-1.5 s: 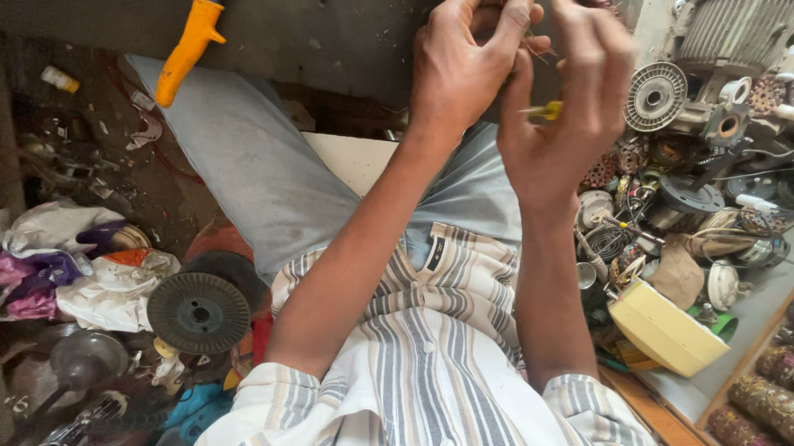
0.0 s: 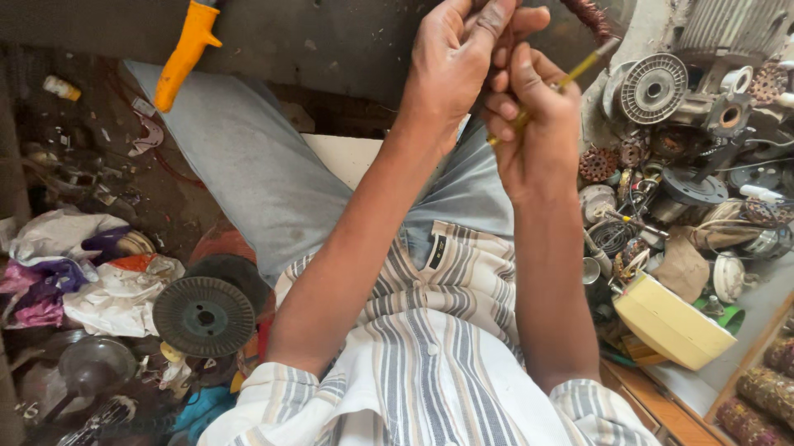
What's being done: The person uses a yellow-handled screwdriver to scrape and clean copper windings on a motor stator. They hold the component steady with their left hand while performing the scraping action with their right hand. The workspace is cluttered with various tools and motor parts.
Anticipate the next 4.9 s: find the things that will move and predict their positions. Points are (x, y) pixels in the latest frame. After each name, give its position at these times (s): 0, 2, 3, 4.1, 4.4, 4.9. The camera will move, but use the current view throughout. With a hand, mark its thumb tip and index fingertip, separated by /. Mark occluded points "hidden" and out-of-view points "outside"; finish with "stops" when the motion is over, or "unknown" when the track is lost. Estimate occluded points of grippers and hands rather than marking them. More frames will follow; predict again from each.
yellow-handled screwdriver: (556, 87) (487, 62) (458, 40) (454, 45) (457, 35) (463, 41)
motor stator with copper windings: hidden outside outside outside outside (394, 5)
left hand: (498, 1)/(522, 13) outside outside unknown
right hand: (512, 57)/(510, 46) (474, 69)/(484, 29) (452, 31)/outside (444, 27)/outside (445, 22)/outside (452, 12)/outside

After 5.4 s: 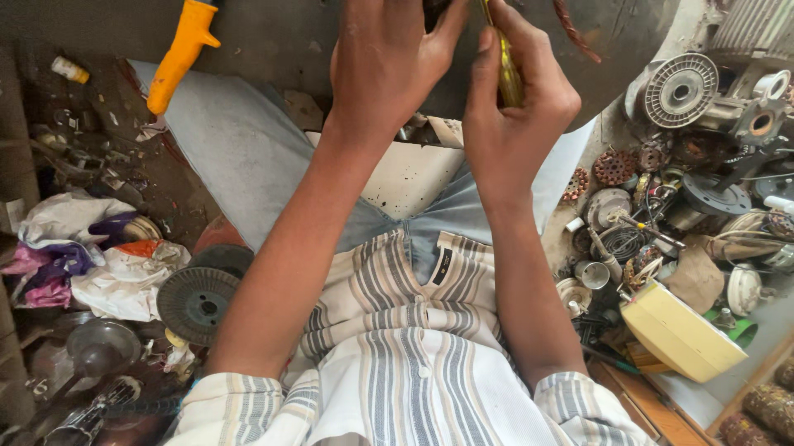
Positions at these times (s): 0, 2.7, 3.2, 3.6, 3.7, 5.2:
yellow-handled screwdriver: (504, 59) hidden hidden (566, 44) (571, 46) (553, 35)
motor stator with copper windings: (435, 11) hidden hidden (418, 21) (424, 17) (398, 11)
left hand: (468, 0)/outside (445, 8)/(420, 10) unknown

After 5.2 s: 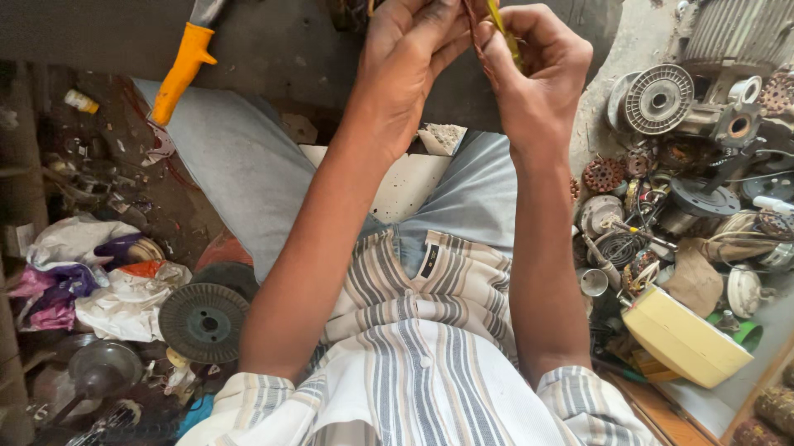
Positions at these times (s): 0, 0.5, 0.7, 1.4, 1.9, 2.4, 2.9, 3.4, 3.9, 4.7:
yellow-handled screwdriver: (501, 27) (501, 109) (474, 96) (534, 24) (467, 101) (530, 64) (528, 73) (466, 151) (545, 91) (537, 160)
motor stator with copper windings: (355, 10) (364, 13) (360, 13) (365, 8) (375, 12) (379, 6) (370, 7) (372, 4) outside outside
left hand: outside (470, 1)/(476, 13) outside/(473, 8) (465, 13)/(473, 2) (471, 13)/(478, 7) (473, 15)/(479, 6) (469, 15)/(477, 8) (469, 15)/(475, 1) (464, 22)/(479, 10) (428, 63)/outside
right hand: (485, 30)/(487, 35) (479, 83)/(505, 44) (464, 66)/(477, 22) (494, 16)/(486, 32) (486, 47)/(488, 16) (475, 80)/(481, 46) (490, 19)/(479, 50) (462, 78)/(481, 54) (473, 73)/(485, 48) (515, 128)/(560, 101)

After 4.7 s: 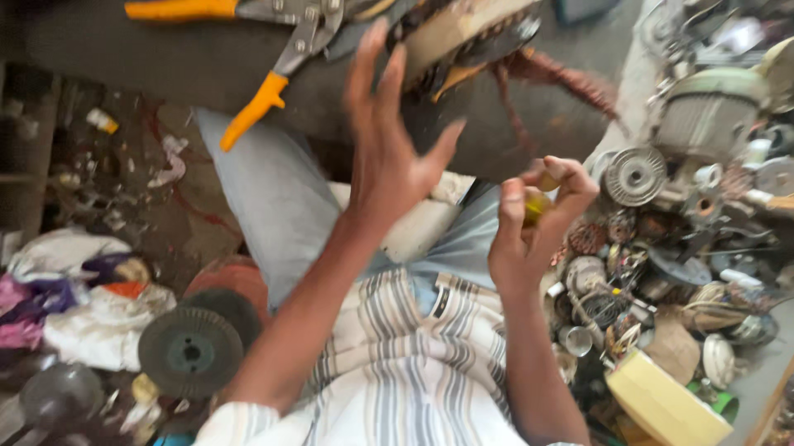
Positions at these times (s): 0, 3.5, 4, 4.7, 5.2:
yellow-handled screwdriver: (536, 202) (441, 114) (458, 136) (473, 147) (470, 151)
motor stator with copper windings: (464, 35) hidden (438, 93) (510, 65) (516, 84)
right hand: (520, 177)/(550, 161) (447, 95)/(459, 90) (475, 117)/(464, 105) (472, 139)/(467, 117) (468, 159)/(464, 131)

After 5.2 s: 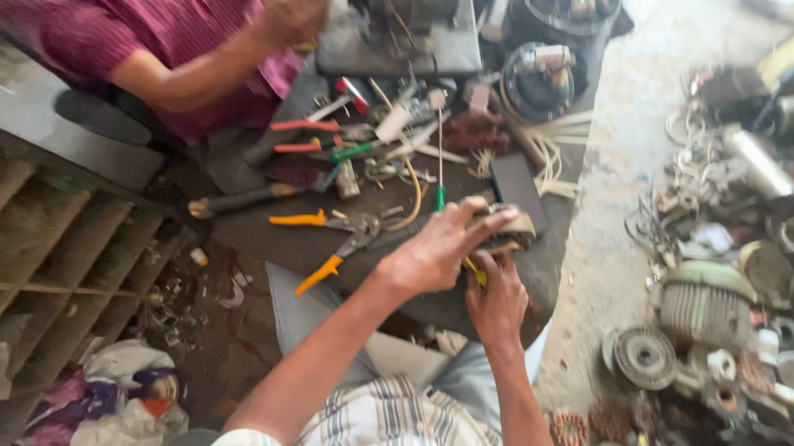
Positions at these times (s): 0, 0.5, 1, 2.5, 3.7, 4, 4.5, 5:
yellow-handled screwdriver: (475, 270) (485, 286) (486, 259) (540, 305) (531, 297) (516, 299) (530, 312) (505, 310)
motor stator with copper windings: (502, 229) (506, 246) (508, 230) (512, 232) (529, 230) stops
left hand: (464, 255)/(515, 209) (467, 278)/(522, 229) (465, 261)/(522, 211) (480, 259)/(508, 225) (504, 289)/(509, 290) (503, 288)/(502, 283) (509, 292)/(493, 276) (495, 294)/(487, 279)
right hand: (474, 275)/(473, 255) (476, 279)/(480, 266) (491, 271)/(491, 254) (525, 290)/(533, 289) (518, 290)/(521, 287) (507, 300)/(508, 292) (517, 305)/(521, 295) (489, 317)/(505, 290)

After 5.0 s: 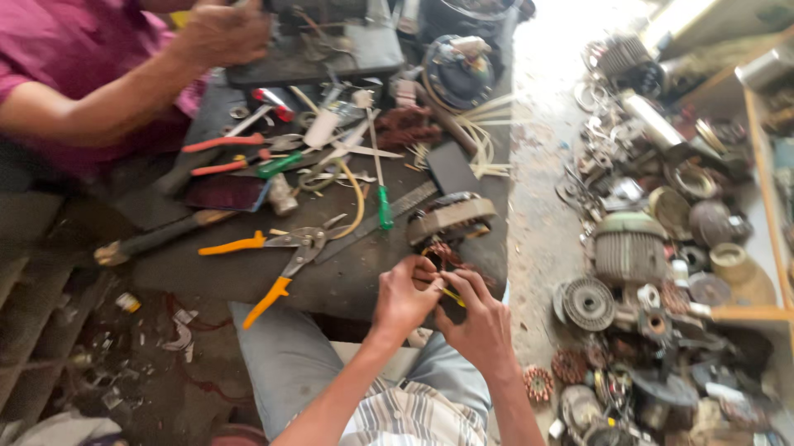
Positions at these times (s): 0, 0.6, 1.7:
yellow-handled screwdriver: (452, 295) (475, 274) (473, 272)
left hand: (441, 281)/(430, 269) (446, 268)/(450, 249) (456, 266)/(459, 259)
right hand: (440, 307)/(445, 276) (457, 269)/(474, 252) (461, 273)/(455, 275)

